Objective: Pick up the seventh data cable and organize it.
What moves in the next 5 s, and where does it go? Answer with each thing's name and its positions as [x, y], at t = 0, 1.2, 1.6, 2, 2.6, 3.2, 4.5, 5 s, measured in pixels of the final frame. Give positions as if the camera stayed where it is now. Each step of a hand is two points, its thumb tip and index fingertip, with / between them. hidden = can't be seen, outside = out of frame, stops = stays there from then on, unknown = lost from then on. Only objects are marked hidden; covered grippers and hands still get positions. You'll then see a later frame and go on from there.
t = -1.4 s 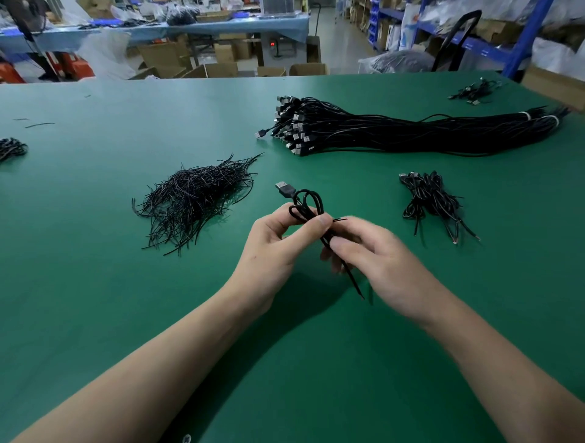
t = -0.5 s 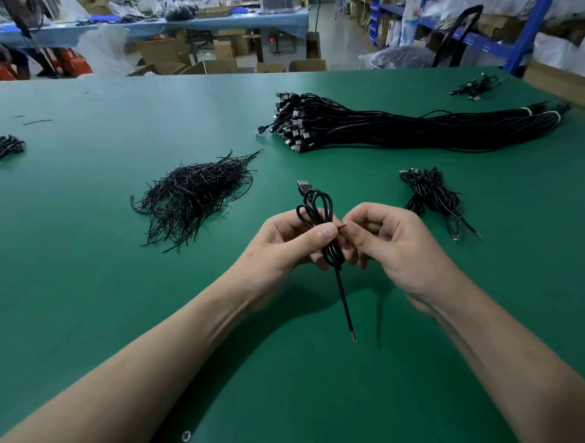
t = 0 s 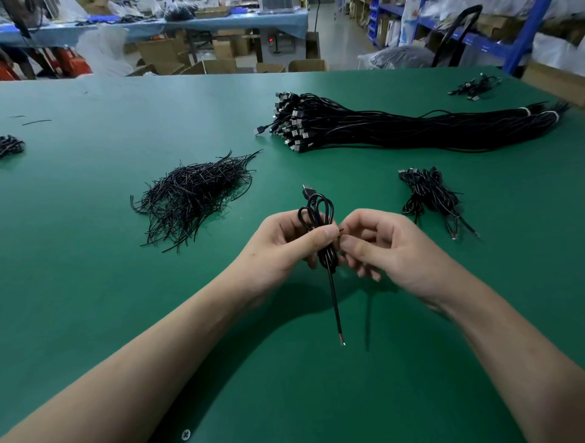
black USB cable with twist tie: [324, 234] [336, 251] [336, 255] [330, 244] [336, 236] [325, 239] [333, 223] [326, 234]
left hand: [334, 231]/[342, 237] [349, 255]/[352, 245] [352, 262]/[333, 234] [345, 250]/[328, 206] [327, 244]/[343, 214] [335, 220]/[321, 206] [313, 228]/[340, 217] [327, 226]/[327, 216]
right hand: [336, 240]/[339, 246] [343, 250]/[339, 267] [343, 258]/[346, 270] [338, 247]/[341, 254] [343, 243]/[341, 251] [339, 230]/[346, 237] [341, 228]/[346, 237] [337, 234]/[347, 241]

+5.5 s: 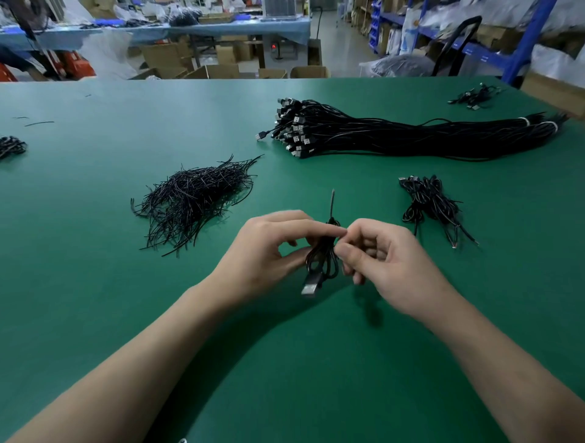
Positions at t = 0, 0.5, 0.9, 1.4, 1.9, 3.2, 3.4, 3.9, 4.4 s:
black USB cable with twist tie: [325, 252] [332, 236] [332, 235] [327, 247] [330, 248] [323, 242] [323, 254] [320, 241] [320, 238]
left hand: [321, 245]/[338, 229] [327, 228]/[315, 214] [321, 235]/[332, 219] [326, 232]/[320, 219] [323, 240]/[330, 229] [334, 237]/[331, 247] [334, 233]/[332, 225] [326, 246]/[337, 226] [334, 231]/[319, 252]
right hand: [336, 248]/[341, 256] [341, 239]/[350, 248] [341, 240]/[345, 250] [339, 239]/[348, 249] [339, 243]/[343, 254] [340, 243]/[348, 250] [344, 240]/[352, 248] [344, 239]/[346, 249] [336, 247]/[343, 254]

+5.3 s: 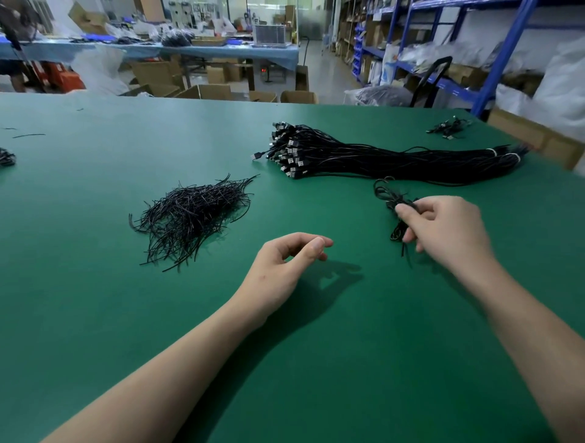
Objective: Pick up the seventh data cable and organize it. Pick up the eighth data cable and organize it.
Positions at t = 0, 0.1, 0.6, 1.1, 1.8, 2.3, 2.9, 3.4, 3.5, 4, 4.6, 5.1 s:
black USB cable with twist tie: [397, 202] [411, 194] [408, 200] [430, 203] hidden hidden [437, 227] stops
black USB cable: hidden hidden hidden hidden hidden [356, 175] [318, 142] [369, 178] [372, 177] [348, 196] [371, 204] [373, 207]
left hand: [319, 239]/[332, 245] [322, 240]/[335, 249] [324, 243]/[338, 255] [324, 244]/[341, 259] [344, 233]/[346, 238] [341, 232]/[346, 240] [317, 212]/[317, 204] [274, 189]/[288, 194] [283, 193]/[294, 199] [339, 240]/[355, 248] [357, 266]/[337, 271] [356, 264]/[346, 272]
right hand: [400, 204]/[401, 223] [415, 195]/[423, 221] [397, 206]/[424, 184] [383, 216]/[408, 192] [342, 159]/[351, 175] [323, 174]/[329, 178] [300, 123]/[303, 136] [302, 188]/[302, 186] [322, 183]/[320, 189] [353, 221]/[331, 226] [366, 209]/[352, 210] [361, 210]/[347, 218]

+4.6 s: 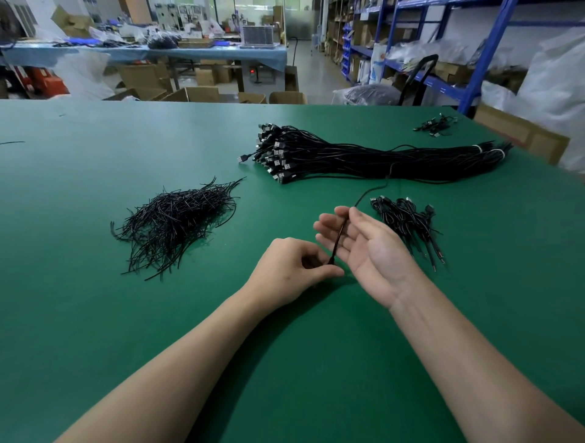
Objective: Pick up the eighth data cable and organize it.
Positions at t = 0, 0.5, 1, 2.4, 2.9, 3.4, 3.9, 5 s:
black USB cable: [355, 206] [355, 208] [326, 231] [326, 248] [354, 218] [340, 254] [366, 235] [337, 255]
left hand: [342, 269]/[323, 274] [340, 267]/[331, 275] [325, 231]/[342, 221] [309, 198]/[314, 214] [336, 242]/[341, 244] [327, 228]/[326, 226] [339, 248]/[346, 267] [330, 248]/[339, 237]
right hand: [349, 210]/[335, 212] [344, 211]/[330, 220] [298, 249]/[300, 279] [314, 226]/[311, 257] [344, 179]/[329, 198] [328, 234]/[322, 270] [372, 200]/[356, 208] [331, 252]/[334, 281]

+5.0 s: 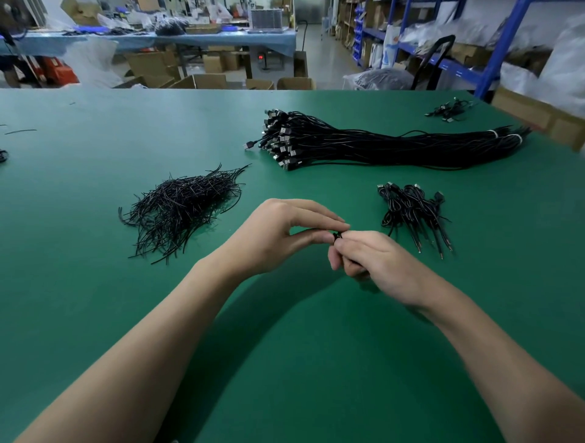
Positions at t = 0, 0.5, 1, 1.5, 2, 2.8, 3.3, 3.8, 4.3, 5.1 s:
black USB cable: [340, 240] [336, 246] [337, 245] [330, 241] [328, 239] [332, 250] [310, 205] [344, 226] [353, 225] [343, 241]
left hand: [333, 233]/[343, 222] [329, 230]/[326, 230] [324, 225]/[321, 231] [317, 222]/[316, 238] [318, 226]/[317, 242] [332, 247]/[315, 255] [302, 208]/[302, 230] [342, 224]/[339, 245] [328, 223]/[339, 221] [341, 229]/[340, 217]
right hand: [334, 237]/[336, 267] [335, 235]/[335, 262] [340, 227]/[343, 237] [315, 254]/[342, 240] [329, 243]/[344, 251] [335, 249]/[340, 260] [346, 211]/[350, 205] [341, 220]/[325, 223] [347, 214]/[336, 227] [339, 235]/[335, 256]

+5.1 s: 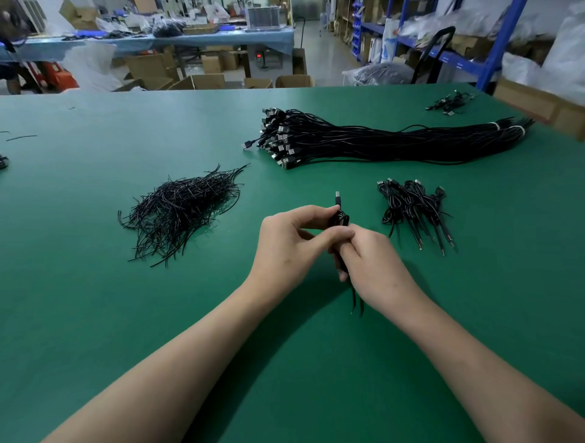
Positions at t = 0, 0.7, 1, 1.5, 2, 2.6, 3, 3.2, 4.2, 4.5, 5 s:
black USB cable: [343, 239] [332, 234] [334, 237] [331, 238] [335, 241] [331, 242] [333, 227] [331, 229] [336, 224] [335, 226] [336, 220]
black twist tie: hidden hidden hidden hidden hidden hidden hidden hidden [332, 232] [337, 221] [338, 216]
left hand: [341, 227]/[339, 215] [325, 212]/[319, 209] [327, 215]/[320, 209] [328, 227]/[329, 239] [338, 226]/[344, 229] [332, 225]/[339, 241] [317, 218]/[324, 210] [247, 205]/[241, 198] [329, 234]/[334, 246] [324, 230]/[332, 237] [331, 233]/[335, 223]
right hand: [339, 234]/[335, 255] [327, 231]/[316, 249] [325, 230]/[323, 250] [322, 235]/[323, 255] [332, 235]/[324, 252] [328, 239]/[330, 257] [334, 223]/[333, 246] [334, 227]/[333, 250] [339, 222]/[336, 247] stops

